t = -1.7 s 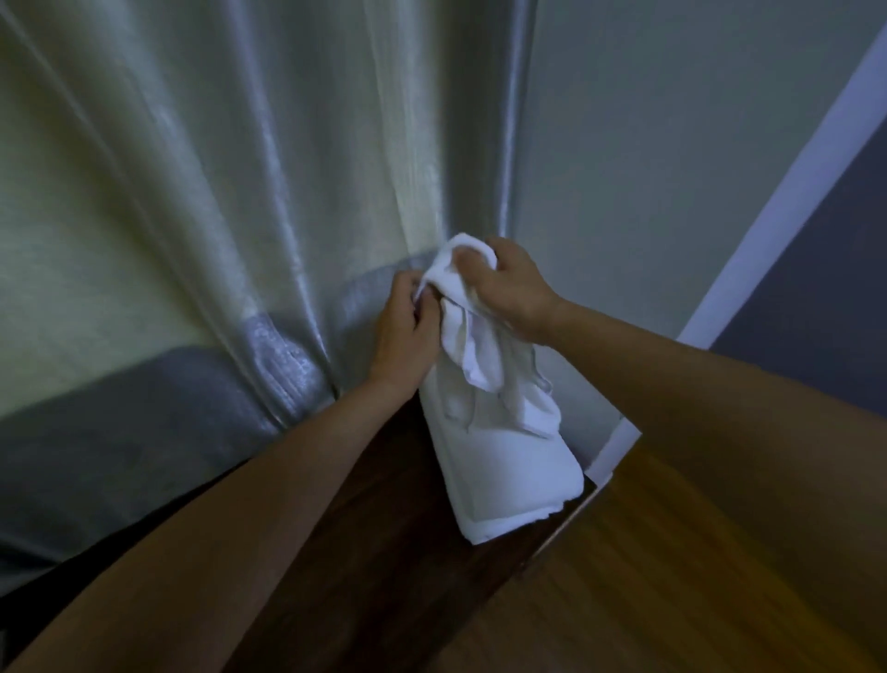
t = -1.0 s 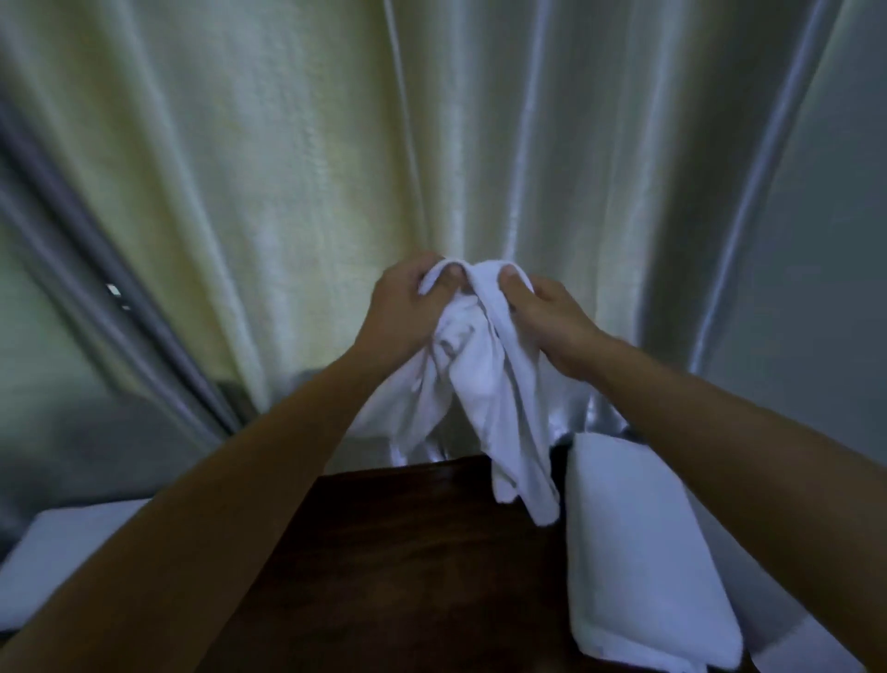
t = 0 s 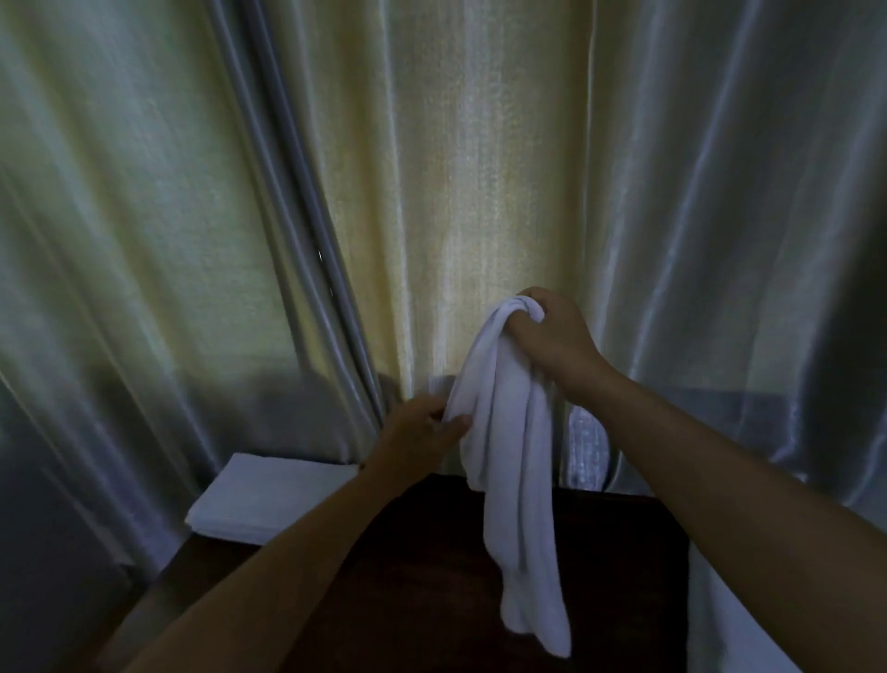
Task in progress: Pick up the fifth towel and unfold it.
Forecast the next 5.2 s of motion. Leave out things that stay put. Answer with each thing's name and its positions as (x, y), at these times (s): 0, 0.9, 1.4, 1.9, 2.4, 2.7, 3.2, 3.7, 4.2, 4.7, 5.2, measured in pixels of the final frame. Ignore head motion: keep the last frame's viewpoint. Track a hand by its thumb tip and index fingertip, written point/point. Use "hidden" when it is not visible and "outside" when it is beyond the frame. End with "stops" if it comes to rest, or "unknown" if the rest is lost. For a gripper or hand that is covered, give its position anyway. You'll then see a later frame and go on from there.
white hand towel: (516, 451) (449, 420) (463, 403) (464, 381) (448, 304) (452, 331) (453, 557) (465, 618) (471, 628) (473, 625) (480, 629)
left hand: (466, 419)/(450, 424) (492, 281)/(467, 268) (401, 356)/(386, 376) (343, 235)/(347, 250) (331, 124)/(320, 137) (323, 207)/(314, 228) (344, 474)/(342, 479) (395, 525)/(393, 535) (412, 509)/(408, 520) (415, 517)/(411, 522) (432, 524)/(423, 524)
right hand: (512, 309)/(507, 324) (475, 289)/(463, 280) (510, 242)/(504, 241) (572, 204)/(560, 214) (594, 105)/(589, 118) (598, 200)/(597, 217) (563, 452)/(573, 474) (543, 528)/(543, 537) (531, 522)/(530, 527) (540, 522)/(540, 520) (532, 526)/(534, 530)

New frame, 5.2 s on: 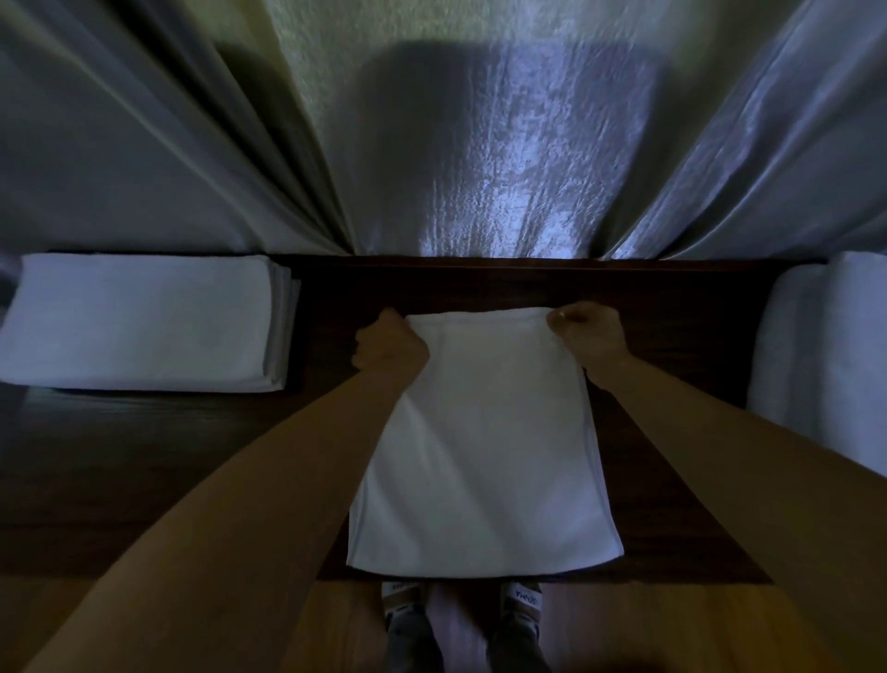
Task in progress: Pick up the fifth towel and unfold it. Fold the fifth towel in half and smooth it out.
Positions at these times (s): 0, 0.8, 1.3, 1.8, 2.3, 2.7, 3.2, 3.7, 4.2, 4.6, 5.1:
white hand towel: (485, 447) (480, 449) (489, 316) outside hidden hidden (486, 182) (501, 160) (479, 407) (477, 477) (473, 432)
left hand: (406, 331)/(393, 328) (409, 323)/(400, 328) (268, 206)/(273, 216) unknown
right hand: (551, 315)/(551, 319) (559, 321)/(555, 322) (727, 171)/(722, 195) unknown

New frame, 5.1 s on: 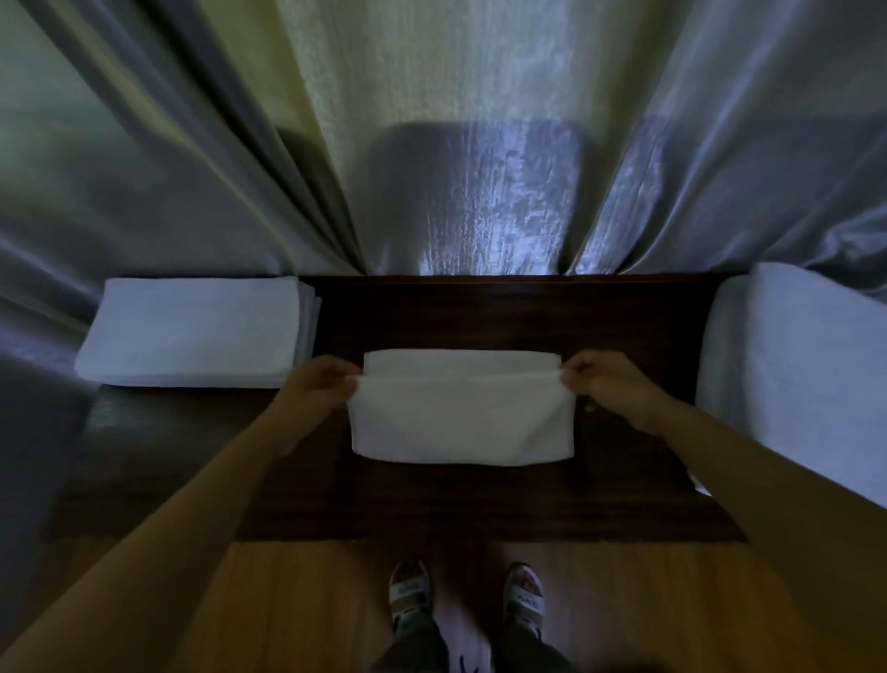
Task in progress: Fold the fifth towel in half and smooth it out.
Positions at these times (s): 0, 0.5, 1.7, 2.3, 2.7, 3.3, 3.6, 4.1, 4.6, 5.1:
white hand towel: (462, 409) (462, 399) (472, 392) (472, 392) (471, 393) (468, 391) (433, 342) (254, 261) (93, 259) (22, 252)
left hand: (350, 384)/(356, 379) (367, 346)/(366, 342) (468, 409)/(464, 360) (434, 381)/(403, 334) (395, 357)/(395, 335) (384, 358)/(380, 350) (324, 336)/(315, 326) (48, 234)/(18, 225) outside outside
right hand: (561, 373)/(561, 377) (546, 347)/(547, 350) (474, 407)/(477, 362) (524, 383)/(525, 347) (549, 364)/(551, 342) (560, 355)/(555, 345) (551, 321)/(547, 308) (455, 182)/(440, 171) (290, 155)/(291, 152) (194, 182)/(197, 177)

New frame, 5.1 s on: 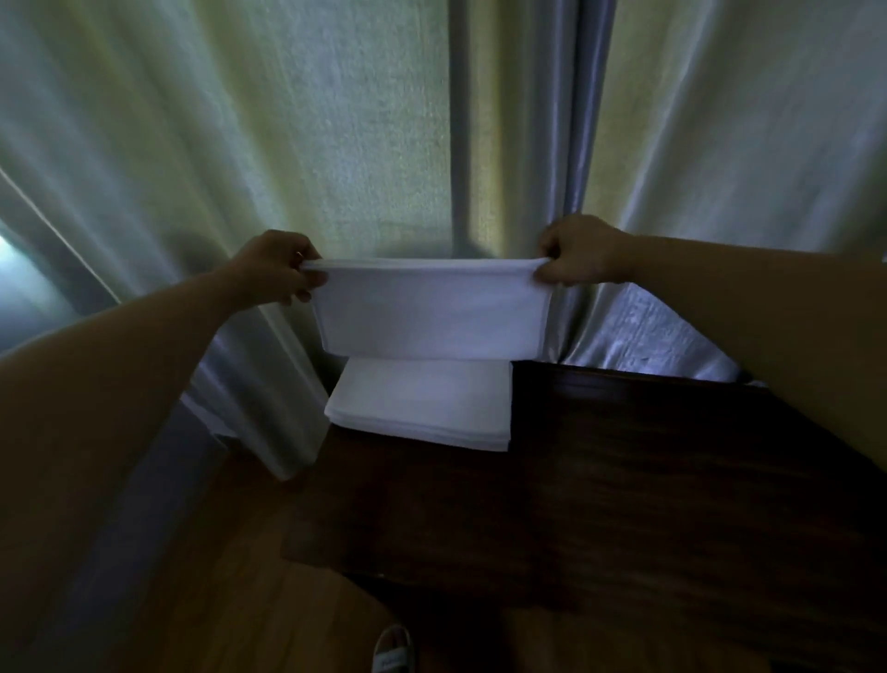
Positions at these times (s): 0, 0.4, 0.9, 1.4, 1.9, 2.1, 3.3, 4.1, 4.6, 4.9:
white hand towel: (431, 309) (412, 330) (399, 365) (421, 387) stops
left hand: (320, 281)/(314, 274) (327, 302)/(325, 300) (317, 338)/(315, 338) (361, 340)/(353, 355) (353, 332)/(348, 344) (353, 343)/(340, 359) (422, 391)/(410, 352) (364, 367)/(343, 379) (337, 388)/(331, 395) (336, 392)/(332, 396)
right hand: (547, 277)/(564, 274) (519, 324)/(526, 330) (500, 352)/(496, 355) (493, 359)/(499, 371) (502, 346)/(505, 356) (500, 351)/(513, 357) (418, 390)/(422, 355) (476, 371)/(517, 392) (493, 414)/(501, 421) (493, 417)/(502, 424)

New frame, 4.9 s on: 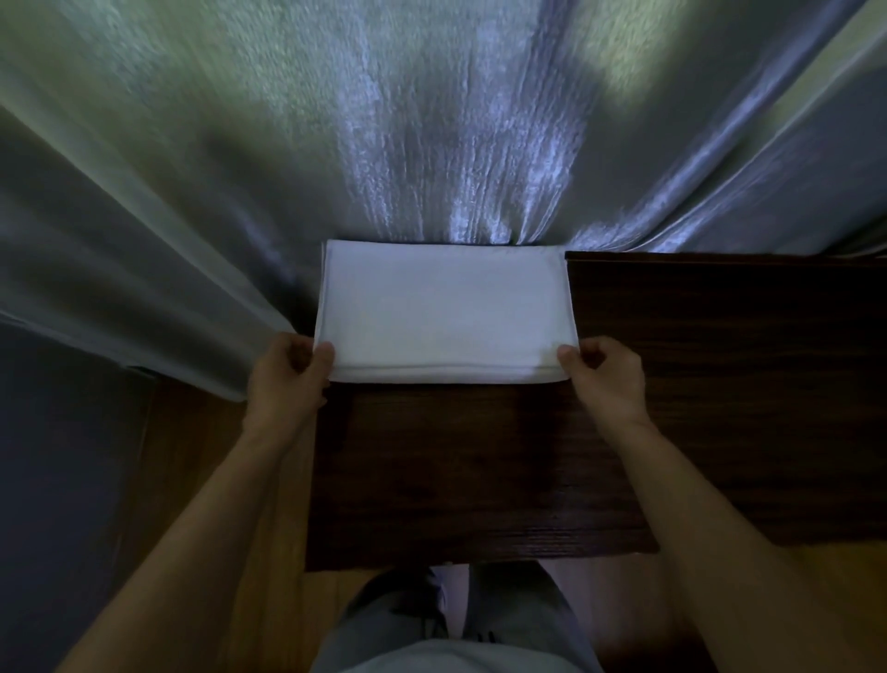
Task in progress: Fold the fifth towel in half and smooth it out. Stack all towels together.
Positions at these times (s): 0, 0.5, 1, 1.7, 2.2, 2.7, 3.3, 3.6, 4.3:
white hand towel: (446, 307) (447, 308) (447, 309) (445, 312) (445, 312) (445, 312) (473, 330) (550, 369) (586, 400)
stack of folded white hand towels: (446, 375) (446, 375) (446, 375) (446, 375) (446, 375) (446, 375) (467, 397) (519, 425) (558, 418)
left hand: (326, 344)/(320, 348) (321, 349)/(316, 358) (318, 352)/(314, 360) (450, 375)/(444, 317) (441, 369)/(436, 357) (383, 287)/(337, 245) (398, 295)/(352, 296) (505, 303)/(457, 281) (691, 415)/(631, 346)
right hand: (562, 346)/(572, 352) (573, 345)/(581, 352) (577, 348)/(582, 357) (456, 331)/(458, 277) (454, 305)/(450, 259) (523, 282)/(555, 256) (539, 310)/(565, 337) (624, 394)/(629, 407) (648, 339)/(642, 312)

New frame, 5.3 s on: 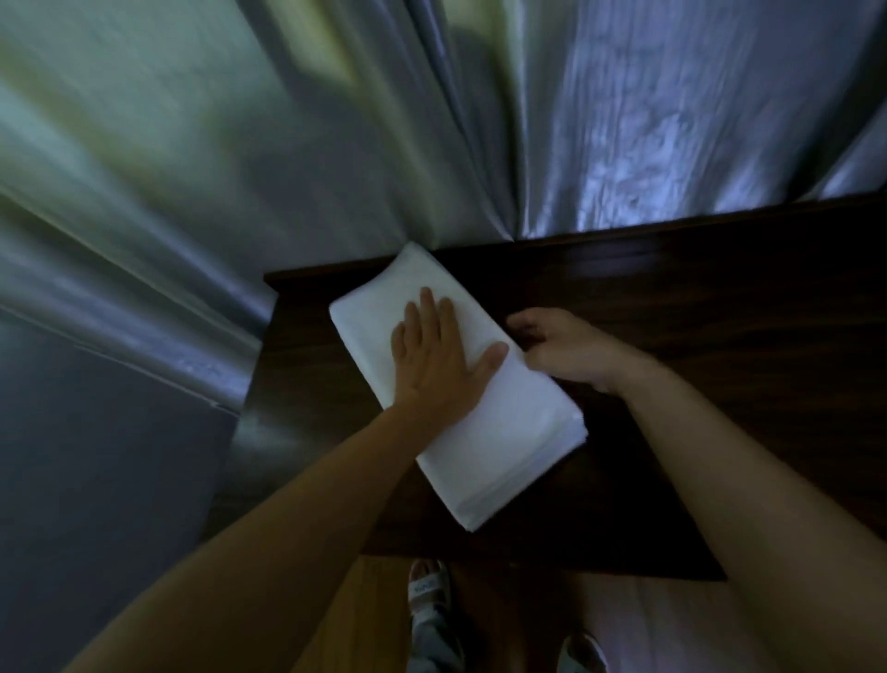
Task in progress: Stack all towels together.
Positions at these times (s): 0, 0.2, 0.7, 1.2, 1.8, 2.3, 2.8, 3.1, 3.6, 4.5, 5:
white hand towel: (460, 386) (460, 386) (460, 386) (460, 386) (460, 386) (460, 386) (460, 386) (450, 374) (447, 368) (579, 342) outside
stack of folded white hand towels: (450, 409) (450, 409) (450, 409) (450, 409) (450, 409) (450, 409) (450, 409) (427, 404) (419, 405) (532, 400) outside
left hand: (504, 347)/(440, 297) (505, 348)/(443, 295) (420, 327)/(381, 282) (356, 345)/(335, 341) (369, 407)/(361, 390) (384, 422)/(376, 404) (336, 311)/(308, 334) (410, 280)/(384, 273) (407, 289)/(401, 309) (507, 247)/(500, 278) outside
right hand: (520, 361)/(503, 325) (428, 294)/(437, 277) (414, 285)/(421, 248) (366, 331)/(370, 292) (432, 440)/(420, 387) (468, 492)/(461, 434) (538, 363)/(613, 385) (484, 397)/(550, 457) (491, 398)/(525, 440) (695, 375)/(722, 430) outside

